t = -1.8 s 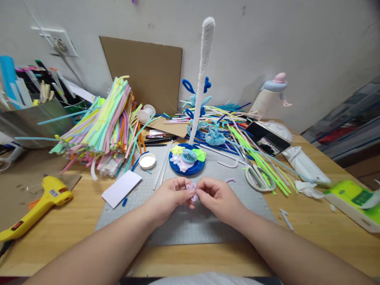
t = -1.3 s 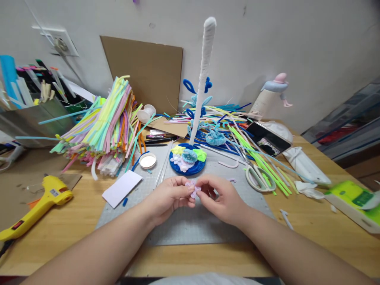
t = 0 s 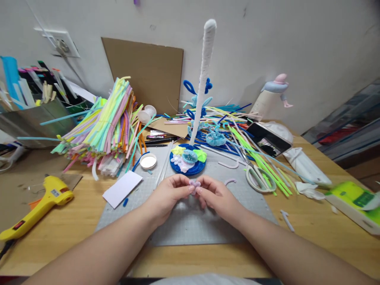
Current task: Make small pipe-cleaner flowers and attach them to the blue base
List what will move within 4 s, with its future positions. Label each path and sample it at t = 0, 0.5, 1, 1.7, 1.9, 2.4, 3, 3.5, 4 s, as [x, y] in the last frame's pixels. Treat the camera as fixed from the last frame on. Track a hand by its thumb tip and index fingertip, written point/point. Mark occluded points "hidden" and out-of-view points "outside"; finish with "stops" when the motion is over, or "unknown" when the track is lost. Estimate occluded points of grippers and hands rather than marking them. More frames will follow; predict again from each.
left hand: [197, 188]/[193, 187] [200, 187]/[194, 189] [202, 191]/[197, 190] [199, 194]/[195, 195] [199, 190]/[196, 189] [200, 188]/[194, 191] stops
right hand: [195, 188]/[196, 193] [197, 189]/[196, 194] [196, 193]/[199, 199] [197, 194]/[202, 204] [196, 192]/[199, 201] [197, 191]/[195, 198] [196, 192]/[200, 199] [196, 190]/[195, 196] [196, 191]/[198, 199]

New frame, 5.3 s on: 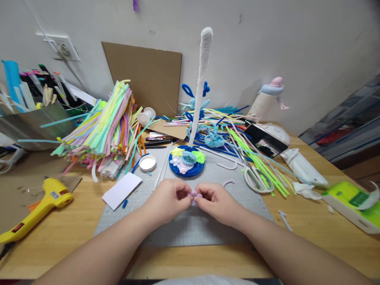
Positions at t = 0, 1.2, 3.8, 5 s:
larger lilac pipe-cleaner flower: [194, 196] [193, 193] [193, 188] [184, 206]
left hand: [193, 198]/[194, 200] [195, 194]/[191, 196] [183, 188]/[177, 174] [186, 191]/[187, 186]
right hand: [194, 198]/[198, 204] [194, 194]/[199, 202] [194, 188]/[197, 193] [248, 153]/[246, 154]

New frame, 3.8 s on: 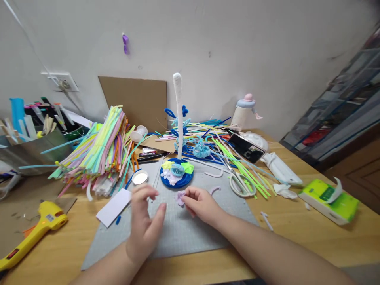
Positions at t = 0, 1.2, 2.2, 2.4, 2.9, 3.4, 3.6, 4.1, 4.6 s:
larger lilac pipe-cleaner flower: [181, 198] [173, 216] [173, 216] [174, 211] [171, 207] [171, 207] [174, 212] [188, 190] [186, 184]
long white pipe cleaner: [209, 164] [209, 164] [212, 158] [219, 151] [200, 175] [213, 174] [216, 180] [219, 184] [219, 184]
left hand: [169, 198]/[164, 187] [173, 201]/[175, 197] [172, 207]/[173, 198] [177, 220]/[179, 205] [166, 197]/[168, 195] [170, 203]/[167, 204] [172, 208]/[169, 210] [186, 187]/[183, 192] [182, 194]/[178, 202]
right hand: [181, 198]/[185, 202] [229, 162]/[228, 162] [209, 156]/[209, 158] [215, 150]/[215, 150] [199, 175]/[200, 181] [212, 174]/[210, 175] [210, 178]/[210, 172] [191, 188]/[193, 193] [187, 184]/[193, 189]

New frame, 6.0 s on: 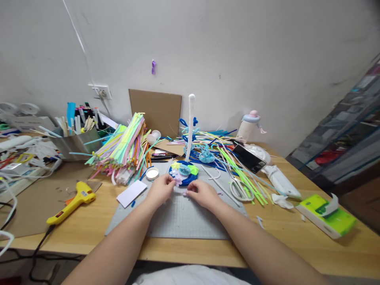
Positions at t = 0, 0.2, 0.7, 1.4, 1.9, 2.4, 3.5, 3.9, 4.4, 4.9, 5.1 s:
larger lilac pipe-cleaner flower: [178, 180] [184, 201] [189, 213] [190, 209] [182, 199] [180, 197] [182, 200] [183, 203] [179, 201] [191, 182] [191, 181]
smaller lilac pipe-cleaner flower: [185, 193] [186, 193] [190, 180] [189, 179] [195, 179] [190, 181] [191, 180] [192, 181] [190, 181] [199, 174] [201, 174]
left hand: [177, 181]/[175, 185] [184, 198]/[181, 201] [187, 208]/[186, 211] [185, 206]/[186, 208] [179, 195]/[178, 199] [180, 198]/[176, 196] [180, 199]/[177, 200] [182, 202]/[178, 201] [181, 201]/[176, 204] [194, 184]/[186, 187] [192, 181]/[184, 185]
right hand: [188, 193]/[189, 191] [187, 193]/[189, 193] [188, 178]/[194, 183] [188, 178]/[194, 183] [193, 177]/[199, 183] [189, 179]/[194, 185] [191, 179]/[194, 184] [192, 178]/[196, 184] [190, 179]/[194, 185] [199, 173]/[201, 178] [201, 173]/[203, 177]

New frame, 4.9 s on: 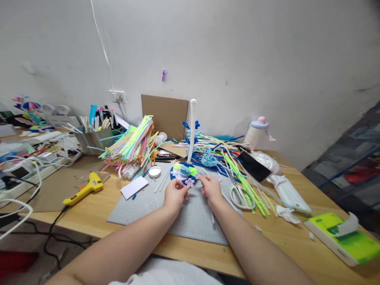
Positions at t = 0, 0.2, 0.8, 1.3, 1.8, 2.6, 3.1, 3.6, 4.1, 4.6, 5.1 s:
larger lilac pipe-cleaner flower: [189, 183] [190, 181] [189, 181] [192, 184] [184, 197] [194, 196] [197, 201] stops
smaller lilac pipe-cleaner flower: [198, 176] [199, 175] [199, 175] [195, 182] [194, 177] [194, 177] [190, 181] stops
left hand: [191, 184]/[183, 186] [191, 182]/[182, 184] [189, 183]/[182, 184] [191, 184]/[184, 186] [182, 200]/[178, 201] [191, 197]/[195, 199] [193, 204]/[197, 207] [192, 203]/[196, 205] [173, 191]/[172, 178] [184, 198]/[190, 183] [186, 198]/[190, 181]
right hand: [198, 175]/[200, 180] [199, 174]/[202, 179] [200, 174]/[203, 180] [194, 183]/[196, 185] [194, 175]/[197, 181] [194, 175]/[195, 181] [190, 179]/[193, 185] [191, 180]/[194, 185] unknown

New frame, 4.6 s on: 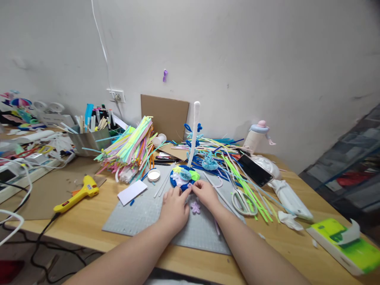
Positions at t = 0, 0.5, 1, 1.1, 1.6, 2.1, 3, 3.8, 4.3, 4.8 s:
long white pipe cleaner: [220, 195] [220, 195] [220, 195] [220, 195] [205, 181] [212, 189] [207, 174] [208, 184] [206, 187] [207, 188]
left hand: [186, 204]/[192, 188] [187, 204]/[191, 186] [187, 204]/[191, 186] [187, 204]/[192, 186] [177, 189]/[174, 175] [188, 194]/[190, 197] [194, 207]/[196, 210] [179, 189]/[181, 194] [182, 191]/[183, 197] [185, 193]/[183, 197]
right hand: [192, 186]/[193, 191] [204, 176]/[200, 182] [217, 182]/[220, 185] [214, 188]/[218, 189] [205, 182]/[205, 184] [199, 191]/[195, 190] [221, 170]/[218, 171] [234, 165]/[232, 165] [192, 195]/[185, 192] [192, 196]/[186, 196]

